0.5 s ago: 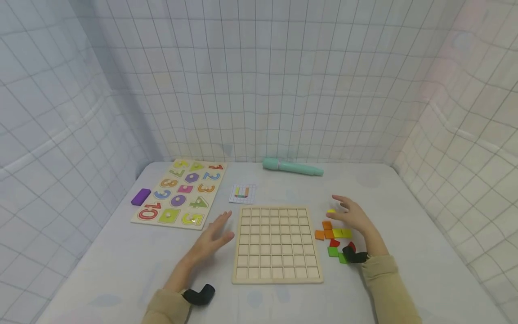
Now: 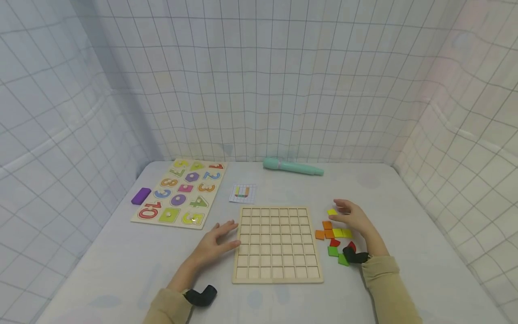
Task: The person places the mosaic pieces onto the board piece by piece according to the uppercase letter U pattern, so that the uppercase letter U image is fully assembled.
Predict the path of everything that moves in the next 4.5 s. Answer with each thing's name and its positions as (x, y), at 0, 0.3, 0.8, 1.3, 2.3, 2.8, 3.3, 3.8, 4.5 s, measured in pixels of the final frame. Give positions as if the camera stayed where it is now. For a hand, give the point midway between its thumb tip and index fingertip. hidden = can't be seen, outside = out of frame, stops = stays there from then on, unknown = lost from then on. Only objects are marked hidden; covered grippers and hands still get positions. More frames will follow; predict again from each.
yellow square tile: (332, 212) (332, 212) (332, 212) (332, 213) (332, 212) (333, 212) (309, 195) (263, 201) (255, 217)
right hand: (323, 208) (323, 210) (324, 211) (325, 211) (325, 212) (326, 212) (302, 195) (258, 200) (247, 216)

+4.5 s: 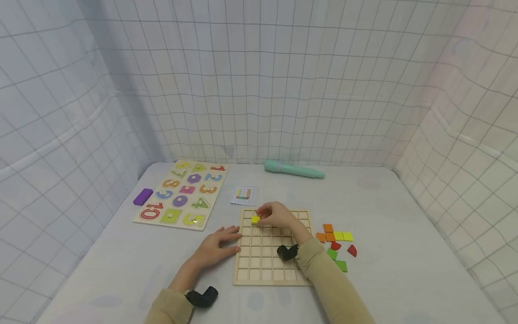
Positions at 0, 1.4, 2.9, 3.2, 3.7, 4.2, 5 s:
right hand: (248, 217) (261, 213) (336, 218) (337, 221) (338, 227) (339, 231) (338, 234)

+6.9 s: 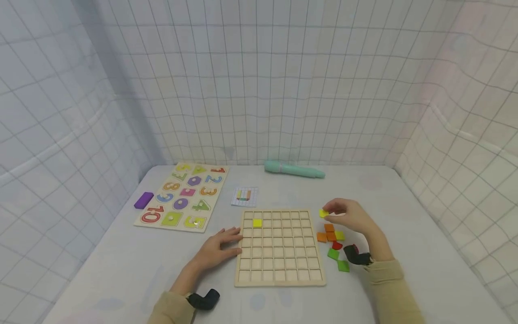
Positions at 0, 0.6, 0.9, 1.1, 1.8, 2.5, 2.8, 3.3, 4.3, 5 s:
yellow square tile: (324, 213) (290, 213) (273, 220) (264, 224) (258, 233) stops
right hand: (315, 214) (281, 214) (265, 219) (257, 225) (249, 233) (249, 232) (249, 231) (249, 230) (295, 211) (323, 218)

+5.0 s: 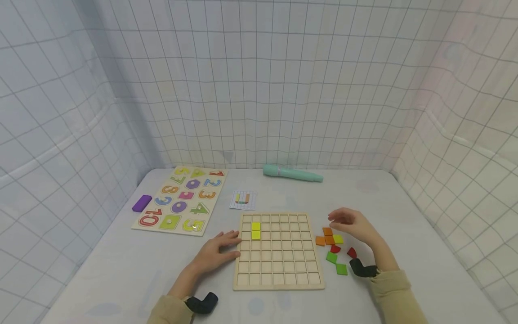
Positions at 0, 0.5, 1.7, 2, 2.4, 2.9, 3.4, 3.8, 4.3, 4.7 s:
yellow square tile: (338, 239) (338, 239) (337, 238) (338, 238) (338, 238) (339, 238) (338, 236) (337, 230) (311, 218) (283, 218)
right hand: (321, 221) (325, 229) (328, 235) (330, 236) (331, 237) (331, 236) (331, 236) (331, 230) (304, 219) (277, 218)

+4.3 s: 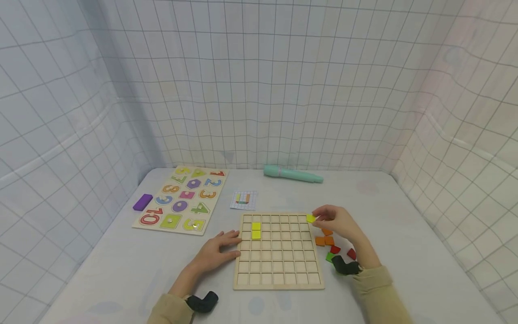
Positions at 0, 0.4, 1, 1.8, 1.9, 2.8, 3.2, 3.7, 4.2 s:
yellow square tile: (311, 219) (283, 218) (257, 239) (257, 243) stops
right hand: (304, 219) (277, 218) (250, 238) (249, 242) (249, 243) (248, 242) (247, 243) (253, 239) (282, 229)

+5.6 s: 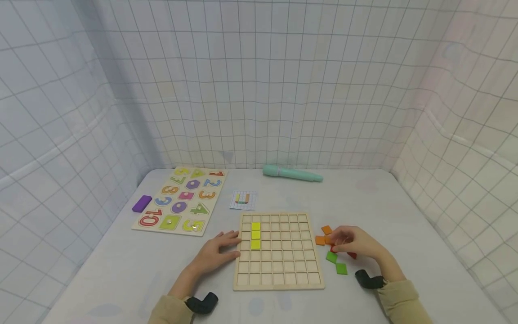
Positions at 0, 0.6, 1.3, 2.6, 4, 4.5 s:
red quarter-circle tile: (333, 249) (334, 248) (334, 248) (335, 249) (336, 245) (315, 237)
right hand: (323, 245) (326, 247) (326, 247) (325, 249) (328, 247) (308, 240)

